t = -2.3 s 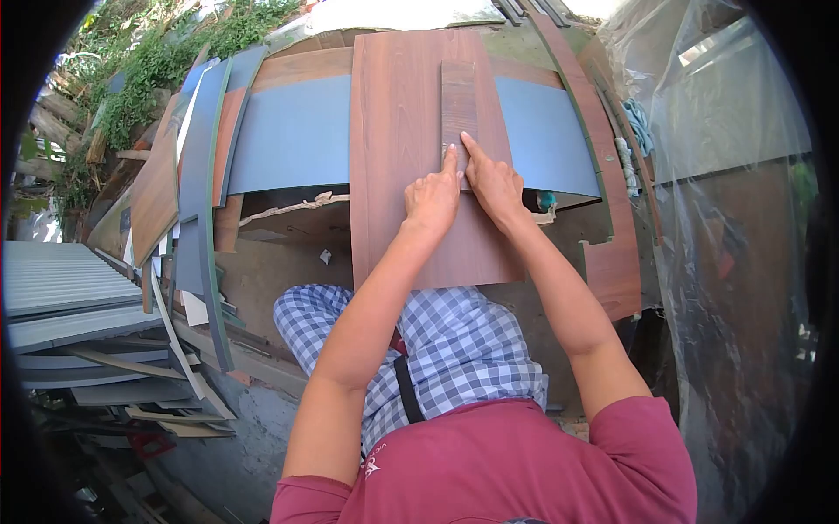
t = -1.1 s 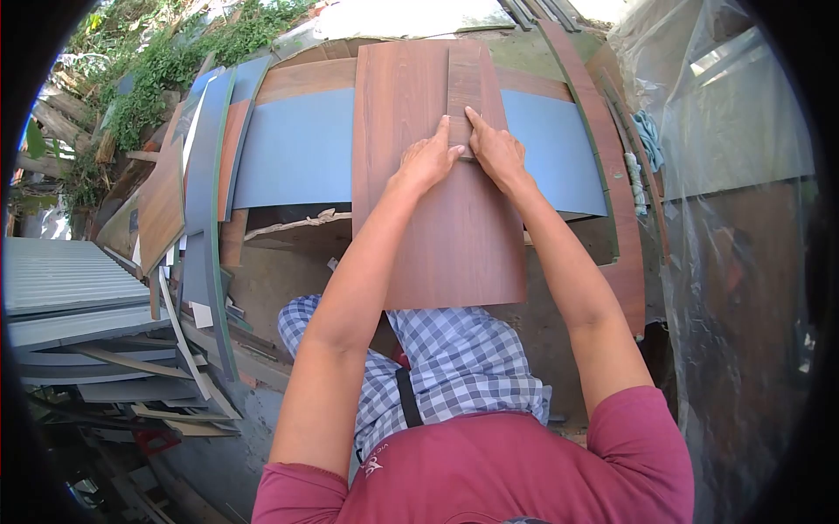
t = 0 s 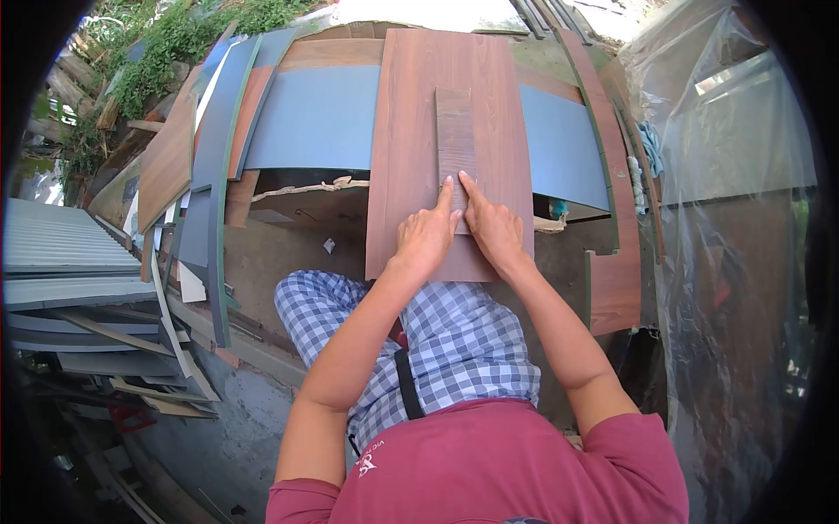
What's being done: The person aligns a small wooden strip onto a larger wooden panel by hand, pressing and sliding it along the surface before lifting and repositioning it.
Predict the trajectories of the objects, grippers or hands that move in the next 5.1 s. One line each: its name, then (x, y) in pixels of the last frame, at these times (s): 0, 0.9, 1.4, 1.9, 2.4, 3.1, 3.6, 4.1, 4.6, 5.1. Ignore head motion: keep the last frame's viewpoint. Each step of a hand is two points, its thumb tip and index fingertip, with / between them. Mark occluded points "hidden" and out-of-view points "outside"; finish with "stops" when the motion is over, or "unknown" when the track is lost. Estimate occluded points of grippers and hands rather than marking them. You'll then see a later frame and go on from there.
small brown wooden strip: (455, 157) (457, 68) (458, 105) (423, 200) (422, 111) (429, 58) (444, 71) (416, 196) (392, 139) (407, 71)
left hand: (458, 215)/(446, 181) (456, 104)/(444, 83) (453, 146)/(435, 120) (423, 270)/(412, 233) (427, 156)/(416, 129) (430, 89)/(422, 72) (433, 108)/(434, 87) (414, 257)/(408, 224) (394, 188)/(386, 160) (407, 107)/(403, 88)
right hand: (473, 206)/(468, 177) (467, 98)/(473, 79) (466, 145)/(473, 119) (434, 265)/(441, 227) (432, 153)/(439, 128) (432, 89)/(444, 70) (440, 107)/(442, 85) (422, 253)/(426, 216) (402, 189)/(403, 157) (413, 104)/(415, 85)

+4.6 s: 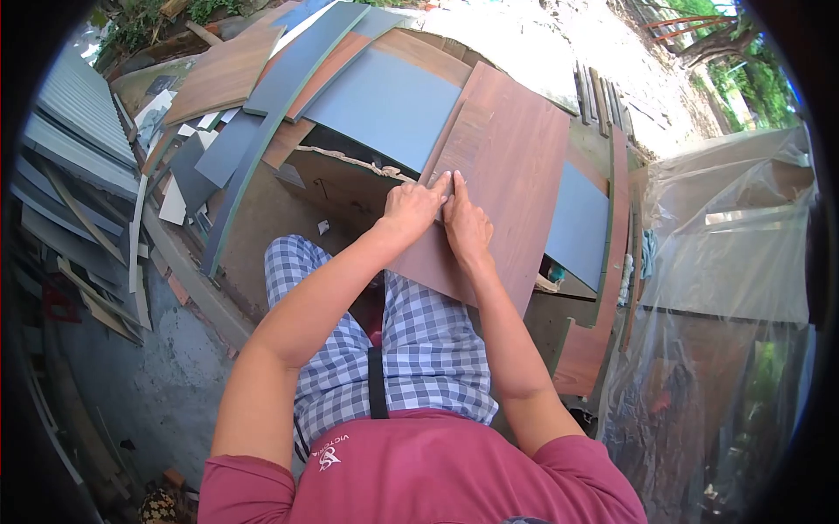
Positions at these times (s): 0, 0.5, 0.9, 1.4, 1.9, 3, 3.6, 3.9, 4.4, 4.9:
small brown wooden strip: (460, 157) (491, 108) (498, 96) (500, 122) (443, 219) (488, 95) (494, 115) (496, 180) (469, 215) (501, 139)
left hand: (442, 199)/(445, 172) (477, 137)/(480, 119) (485, 122)/(486, 107) (486, 154)/(490, 135) (423, 272)/(428, 238) (477, 124)/(479, 107) (481, 153)/(481, 133) (480, 227)/(482, 198) (450, 271)/(455, 235) (490, 176)/(490, 152)
right hand: (450, 203)/(461, 177) (484, 137)/(490, 122) (493, 119)/(499, 108) (493, 154)/(500, 136) (432, 271)/(446, 239) (482, 125)/(491, 108) (491, 152)/(496, 134) (489, 228)/(498, 202) (460, 266)/(468, 237) (497, 177)/(501, 158)

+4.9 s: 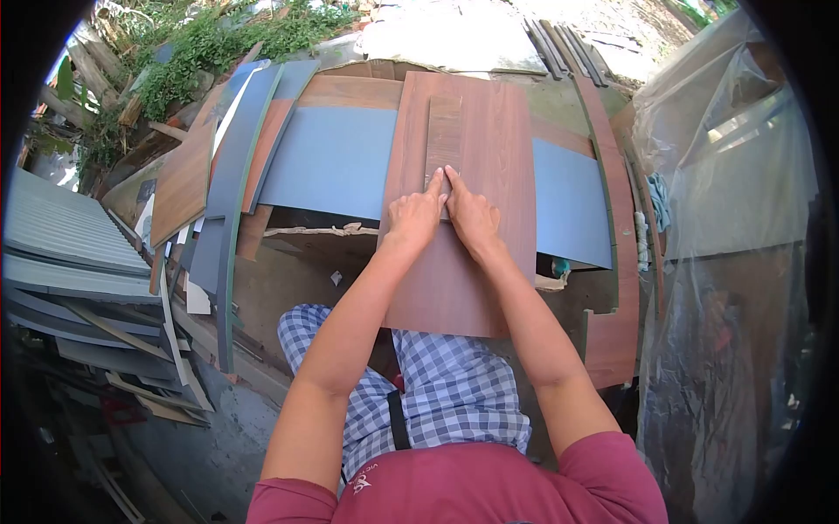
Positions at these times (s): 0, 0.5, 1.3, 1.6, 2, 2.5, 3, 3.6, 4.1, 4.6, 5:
small brown wooden strip: (443, 153) (454, 109) (478, 201) (472, 266) (456, 218) (475, 144) (479, 122) (505, 233) (497, 261) (504, 173) (505, 138)
left hand: (444, 197)/(438, 171) (455, 142)/(449, 123) (481, 254)/(473, 223) (468, 328)/(464, 293) (452, 273)/(448, 240) (474, 184)/(470, 160) (478, 160)/(473, 138) (498, 292)/(497, 258) (487, 320)/(486, 285) (501, 219)/(497, 191) (503, 176)/(497, 152)
right hand: (452, 196)/(452, 172) (460, 142)/(462, 123) (488, 254)/(491, 221) (478, 323)/(482, 288) (464, 269)/(465, 239) (483, 184)/(483, 159) (487, 159)/(486, 136) (510, 288)/(513, 256) (498, 314)/(503, 283) (511, 218)/(512, 191) (512, 176)/(513, 153)

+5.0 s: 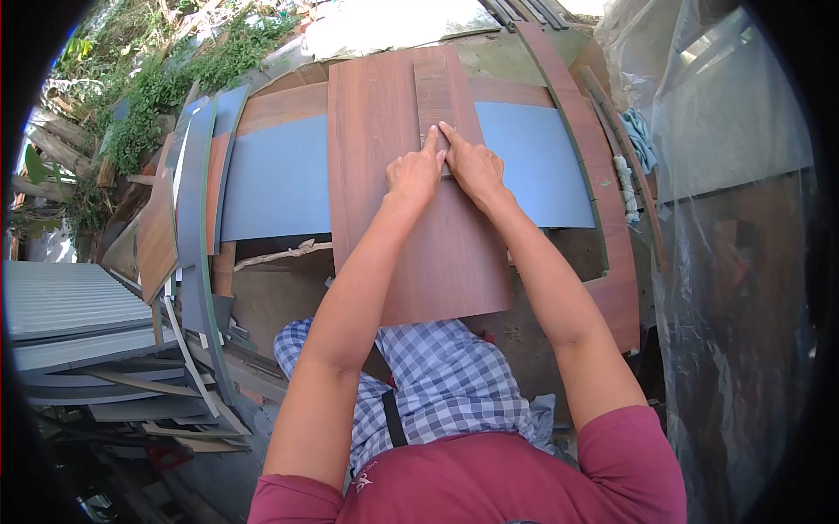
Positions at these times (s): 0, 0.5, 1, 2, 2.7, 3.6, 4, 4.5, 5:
small brown wooden strip: (435, 113) (430, 97) (424, 84) (496, 222) (451, 96) (456, 139) (453, 230) (420, 154) (416, 87)
left hand: (442, 154)/(432, 130) (437, 134)/(428, 112) (434, 116)/(425, 97) (502, 294)/(492, 254) (465, 138)/(453, 115) (467, 189)/(456, 160) (461, 299)/(450, 261) (434, 206)/(422, 177) (426, 120)/(419, 102)
right hand: (452, 152)/(449, 127) (449, 130)/(441, 106) (443, 114)/(436, 91) (516, 280)/(513, 245) (478, 128)/(469, 107) (479, 181)/(473, 153) (473, 285)/(474, 250) (445, 195)/(440, 166) (436, 114)/(432, 94)

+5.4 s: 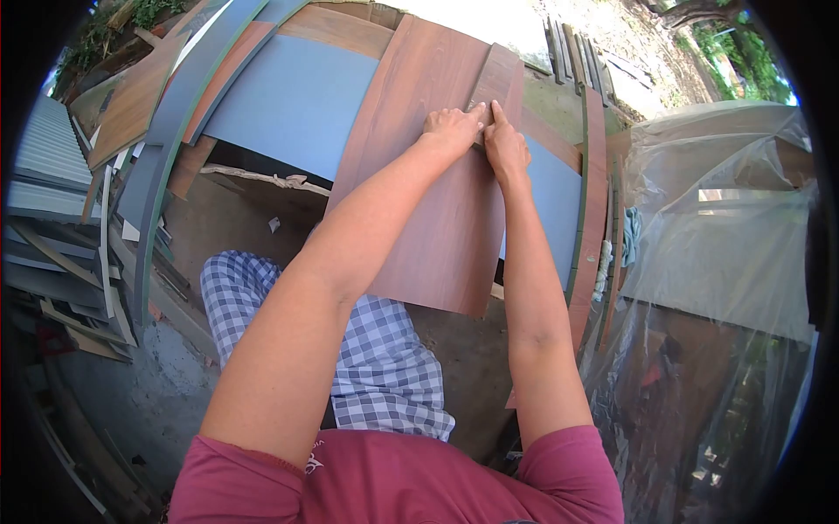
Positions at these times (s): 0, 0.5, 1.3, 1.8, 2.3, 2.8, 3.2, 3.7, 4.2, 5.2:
small brown wooden strip: (490, 92) (473, 171) (439, 154) (471, 81) (475, 90) (445, 202) (406, 224) (429, 126) (452, 71) (413, 188)
left hand: (480, 125)/(483, 104) (457, 225)/(460, 192) (424, 212)/(427, 178) (463, 116)/(465, 95) (462, 124)/(466, 103) (426, 261)/(430, 226) (388, 290)/(391, 253) (415, 173)/(417, 144) (442, 101)/(446, 84) (396, 246)/(401, 212)
right hand: (494, 126)/(499, 105) (471, 222)/(482, 190) (439, 208)/(449, 177) (476, 114)/(480, 94) (478, 125)/(481, 103) (442, 258)/(455, 224) (403, 286)/(416, 248) (429, 172)/(437, 142) (453, 102)/(460, 83) (414, 244)/(428, 209)

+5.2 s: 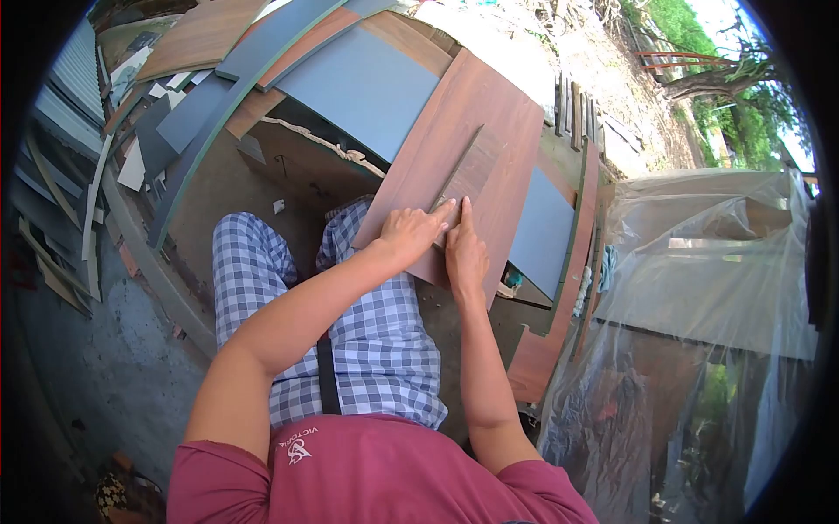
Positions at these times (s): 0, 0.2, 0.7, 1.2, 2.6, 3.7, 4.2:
small brown wooden strip: (465, 183) (439, 205) (449, 149) (480, 98) (419, 191) (461, 83) (469, 76)
left hand: (443, 226)/(451, 200) (408, 254)/(419, 225) (429, 189)/(436, 166) (466, 122)/(472, 108) (391, 241)/(401, 211) (446, 107)/(452, 92) (455, 98)/(459, 85)
right hand: (457, 228)/(470, 204) (425, 256)/(442, 224) (441, 193)/(455, 167) (478, 125)/(483, 110) (408, 241)/(423, 211) (457, 112)/(466, 95) (466, 102)/(470, 87)

